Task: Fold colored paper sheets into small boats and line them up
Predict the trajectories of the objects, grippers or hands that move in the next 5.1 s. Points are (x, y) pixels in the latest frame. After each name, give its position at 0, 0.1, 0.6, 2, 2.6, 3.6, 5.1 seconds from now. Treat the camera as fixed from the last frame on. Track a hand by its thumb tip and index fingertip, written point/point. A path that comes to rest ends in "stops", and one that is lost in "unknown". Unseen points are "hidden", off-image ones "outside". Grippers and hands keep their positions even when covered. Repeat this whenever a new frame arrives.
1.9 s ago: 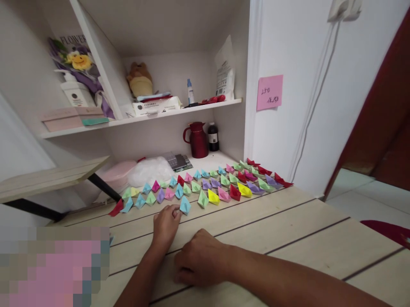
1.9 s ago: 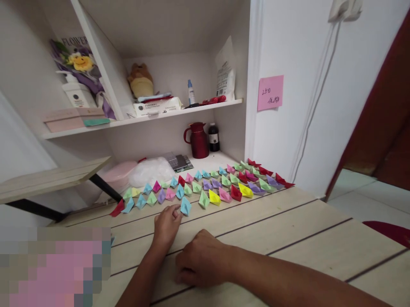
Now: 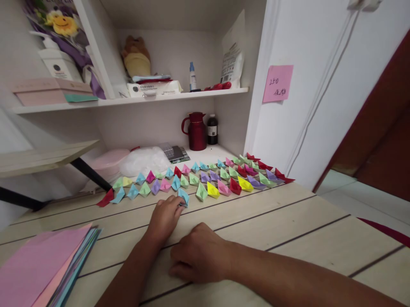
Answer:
left hand: (181, 208)/(186, 207) (181, 208)/(185, 207) (177, 205)/(181, 206) (167, 202)/(171, 194) (169, 202)/(171, 193) (169, 202)/(174, 197) (192, 212)/(189, 207)

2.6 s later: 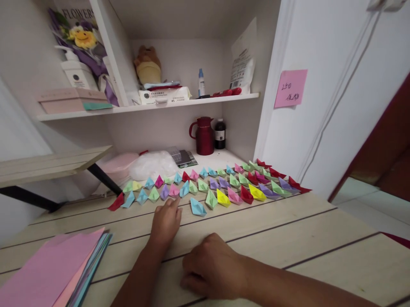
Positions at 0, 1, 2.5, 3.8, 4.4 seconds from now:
left hand: (179, 209)/(180, 199) (179, 208)/(184, 203) (202, 220)/(200, 214) (200, 211)/(199, 211) (189, 205)/(189, 199)
right hand: (185, 285)/(196, 279) (185, 285)/(196, 280) (185, 282)/(191, 274) outside outside

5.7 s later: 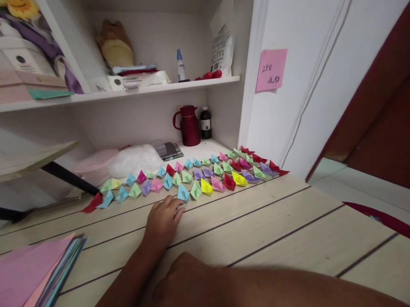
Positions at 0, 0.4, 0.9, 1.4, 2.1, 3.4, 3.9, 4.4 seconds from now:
pink paper sheet: (27, 271) (27, 271) (27, 271) (27, 271) (27, 271) (17, 286) stops
left hand: (181, 208)/(183, 206) (177, 206)/(176, 211) (174, 206)/(178, 201) (160, 216)/(168, 213) outside outside/(37, 263) outside/(24, 268) outside/(19, 268)

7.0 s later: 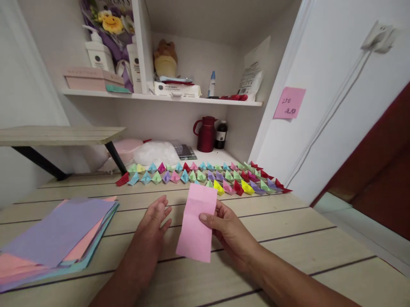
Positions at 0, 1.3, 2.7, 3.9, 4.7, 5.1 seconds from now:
pink paper sheet: (197, 223) (200, 203) (180, 218) (183, 215) (205, 239) (203, 260)
left hand: (163, 202)/(167, 197) (195, 233)/(195, 225) (190, 219)/(189, 219) (195, 227)/(189, 238) (182, 214)/(182, 226) (189, 216)/(204, 248)
right hand: (202, 216)/(200, 204) (214, 199)/(214, 195) (201, 216)/(207, 216) (213, 198)/(211, 194) (203, 219)/(211, 222) (204, 239)/(212, 259)

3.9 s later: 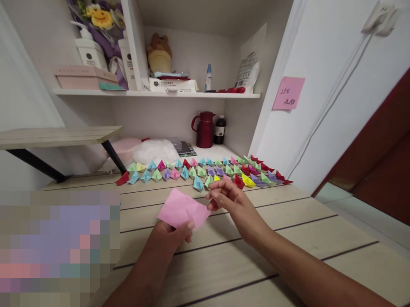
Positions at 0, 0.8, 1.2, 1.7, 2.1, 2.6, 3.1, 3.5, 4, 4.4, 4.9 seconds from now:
pink paper sheet: (183, 211) (207, 233) (205, 254) (193, 233) (186, 215) (193, 219) (193, 216) (199, 220) (205, 214) (202, 215) (200, 220)
left hand: (197, 222)/(190, 233) (183, 210)/(183, 221) (189, 211)/(205, 242) (183, 212)/(186, 219) (183, 212)/(188, 208) (191, 218)/(197, 208) (198, 223)/(195, 212) (199, 226)/(195, 229) (192, 218)/(188, 227) (185, 211)/(186, 205) (186, 214)/(186, 228)
right hand: (213, 192)/(211, 189) (204, 214)/(212, 216) (205, 233)/(214, 253) (199, 245)/(183, 226) (198, 225)/(201, 225) (198, 221)/(207, 221) (200, 221)/(202, 204) (197, 223)/(208, 226) (205, 208)/(212, 212) (201, 212)/(208, 215) (198, 217)/(204, 220)

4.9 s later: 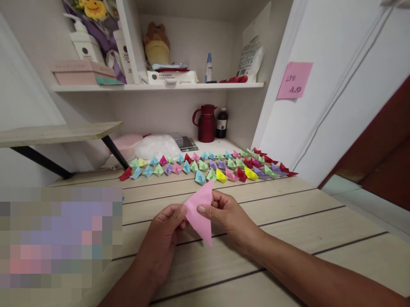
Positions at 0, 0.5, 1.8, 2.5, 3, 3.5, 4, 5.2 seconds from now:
pink paper sheet: (201, 211) (197, 213) (206, 226) (215, 245) (223, 256) (218, 245) (216, 244) (217, 237)
left hand: (187, 206)/(187, 219) (190, 205)/(187, 213) (197, 219)/(198, 227) (201, 230)/(206, 231) (206, 243)/(216, 251) (209, 241)/(212, 242) (202, 235)/(205, 238) (204, 241)/(212, 242)
right hand: (198, 208)/(205, 211) (221, 182)/(210, 184) (208, 222)/(202, 205) (216, 233)/(213, 230) (232, 249)/(224, 252) (229, 242)/(223, 239) (221, 237)/(223, 235) (222, 227)/(216, 211)

